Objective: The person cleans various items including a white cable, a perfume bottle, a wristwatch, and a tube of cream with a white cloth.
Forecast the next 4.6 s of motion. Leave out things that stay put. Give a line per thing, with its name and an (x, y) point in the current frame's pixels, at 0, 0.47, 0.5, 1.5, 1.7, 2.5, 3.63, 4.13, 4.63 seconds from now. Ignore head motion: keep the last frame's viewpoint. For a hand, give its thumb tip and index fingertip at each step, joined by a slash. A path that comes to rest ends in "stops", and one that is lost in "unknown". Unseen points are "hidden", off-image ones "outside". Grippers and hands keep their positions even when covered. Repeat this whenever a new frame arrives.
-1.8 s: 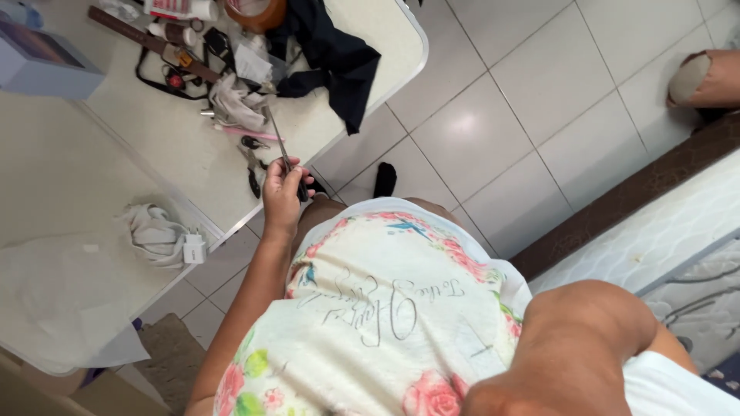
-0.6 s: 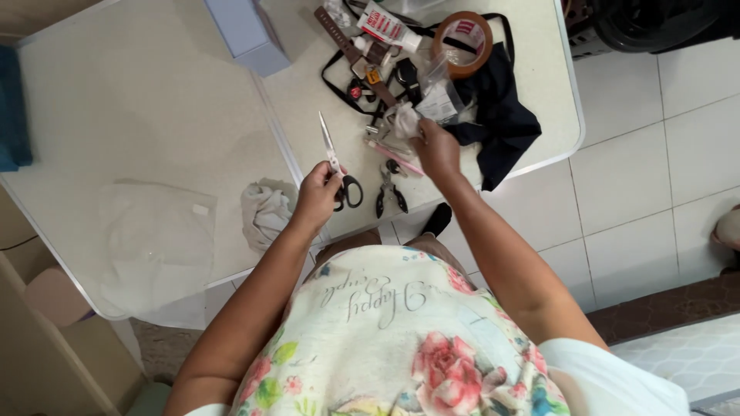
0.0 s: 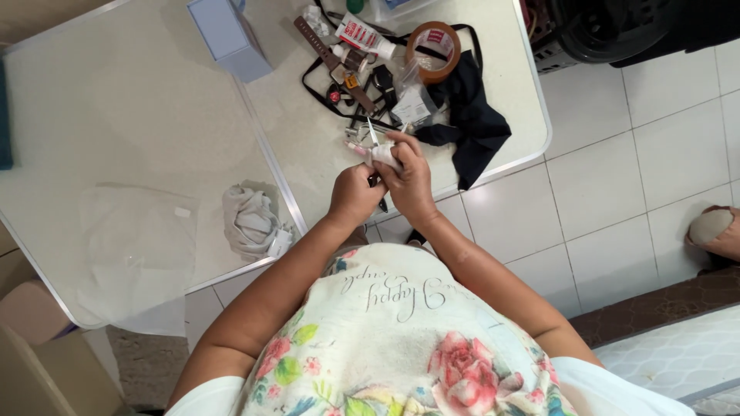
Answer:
black-handled scissors: (376, 156) (399, 179) (400, 181) (416, 203) (398, 193) (364, 194) (507, 35) hidden hidden
small white wiping cloth: (387, 154) (411, 168) (412, 169) (421, 159) (456, 152) (376, 188) (340, 177) stops
left hand: (388, 180)/(381, 180) (411, 198)/(403, 197) (413, 199)/(404, 198) (410, 195)/(414, 217) (393, 184)/(401, 185) (360, 161)/(363, 160) (398, 97)/(389, 74) (367, 165)/(369, 160) (329, 189)/(330, 184)
right hand: (376, 163)/(389, 160) (404, 172)/(406, 167) (405, 172)/(408, 169) (443, 143)/(441, 140) (478, 147)/(468, 133) (374, 199)/(374, 189) (536, 31)/(504, 35) unknown

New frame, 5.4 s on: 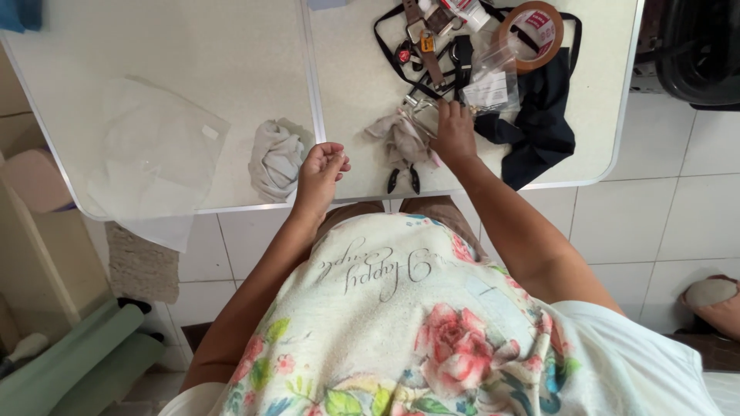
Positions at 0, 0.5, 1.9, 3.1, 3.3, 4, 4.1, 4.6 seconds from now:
small white wiping cloth: (397, 138) (408, 141) (412, 117) (413, 121) (406, 125) (394, 135) (404, 137) (398, 187)
clear glass perfume bottle: (424, 114) (379, 140) (379, 132) (390, 143) (391, 145) (378, 139) (386, 142) (402, 158)
left hand: (342, 154)/(343, 150) (394, 154)/(390, 139) (357, 129)/(388, 123) (404, 161)/(384, 133) (399, 156)/(382, 122) (387, 139)/(377, 125) (389, 148)/(387, 128) (404, 160)/(396, 127)
right hand: (432, 142)/(441, 100) (379, 173)/(407, 124) (378, 150)/(388, 123) (402, 131)/(399, 106) (405, 135)/(389, 106) (387, 156)/(389, 108) (394, 148)/(390, 109) (416, 143)/(386, 142)

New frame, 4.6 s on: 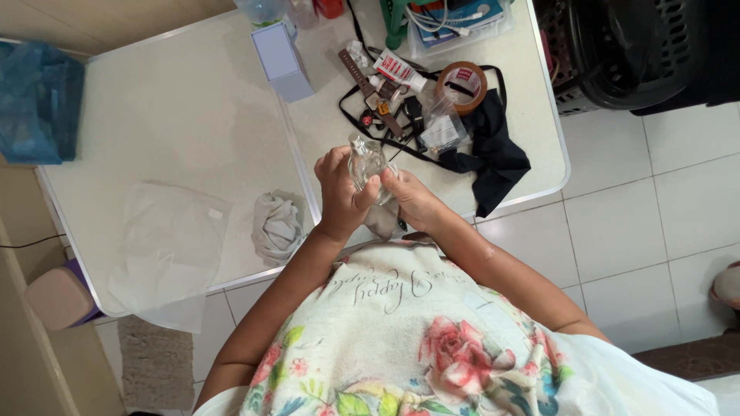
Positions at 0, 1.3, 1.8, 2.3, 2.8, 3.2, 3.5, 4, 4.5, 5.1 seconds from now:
small white wiping cloth: (383, 210) (398, 173) stops
clear glass perfume bottle: (367, 165) (404, 48) outside outside outside outside outside outside outside hidden
left hand: (377, 178)/(366, 154) (424, 57)/(406, 37) outside outside outside outside outside outside outside outside
right hand: (388, 168)/(365, 175) outside outside outside outside outside outside outside outside outside

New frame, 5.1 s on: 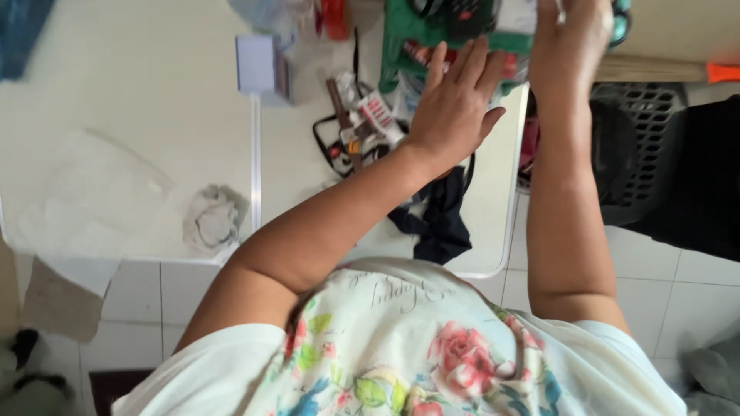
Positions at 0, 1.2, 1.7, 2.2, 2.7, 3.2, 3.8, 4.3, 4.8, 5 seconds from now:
small white wiping cloth: (362, 233) (362, 233) (362, 233) (362, 233) (379, 198) (386, 221) (361, 209) (367, 193) (414, 182) (360, 185)
brown-strapped wristwatch: (348, 133) (379, 126) (362, 150) (343, 206) (313, 199) (329, 217) (341, 234) (341, 236) (339, 205) (345, 216)
left hand: (499, 111)/(498, 57) (283, 215)/(277, 202) (323, 211)/(325, 205) (341, 195)/(362, 202) (322, 220)/(322, 193) (340, 239)/(346, 206) (356, 249)/(347, 213) (355, 249)/(350, 230) (323, 188)/(354, 192) (339, 184)/(362, 196)
right hand: (547, 2)/outside (395, 159)/(400, 157) (397, 172)/(392, 173) (359, 247)/(347, 233) (372, 219)/(380, 207) (407, 210)/(404, 212) (356, 217)/(362, 201) (375, 182)/(387, 173) (420, 183)/(424, 168) (363, 210)/(362, 190)

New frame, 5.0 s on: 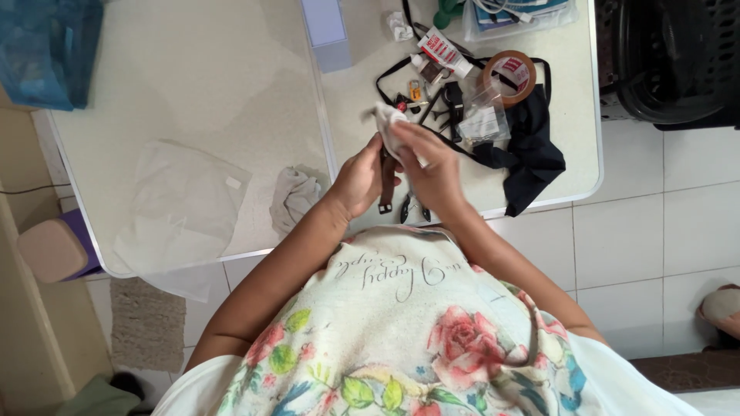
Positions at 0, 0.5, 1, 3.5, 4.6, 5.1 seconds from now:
small white wiping cloth: (394, 127) (399, 128) (409, 158) stops
brown-strapped wristwatch: (387, 162) (383, 153) (394, 145) hidden hidden hidden
small red and black keychain: (401, 105) (401, 105) (401, 105) (401, 105) (408, 129) (415, 128)
left hand: (372, 133)/(398, 141) (369, 133)/(396, 133) (381, 141)/(397, 140) (352, 169)/(346, 166) (379, 176)/(361, 138) (413, 144)/(402, 103)
right hand: (404, 152)/(399, 130) (405, 159)/(396, 141) (403, 148)/(390, 152) outside (409, 134)/(408, 123) (411, 139)/(416, 105)

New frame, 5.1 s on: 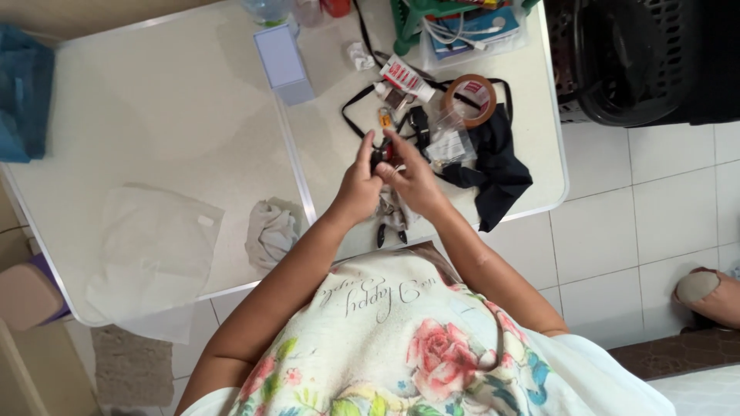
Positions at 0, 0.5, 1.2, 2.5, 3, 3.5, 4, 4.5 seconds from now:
small white wiping cloth: (393, 208) (393, 208) (393, 208) (367, 197) (351, 179) (353, 178) (359, 169) (386, 153)
small brown bottle with white cap: (392, 96) (392, 96) (381, 88) (332, 179) (344, 188) (346, 188) (357, 184) (359, 175)
left hand: (383, 169)/(371, 130) (382, 144)/(358, 108) (341, 208)/(334, 195) (343, 190)/(331, 175) (350, 193)/(341, 167) (341, 188)/(343, 161) (358, 185)/(353, 167) (352, 177)/(350, 165)

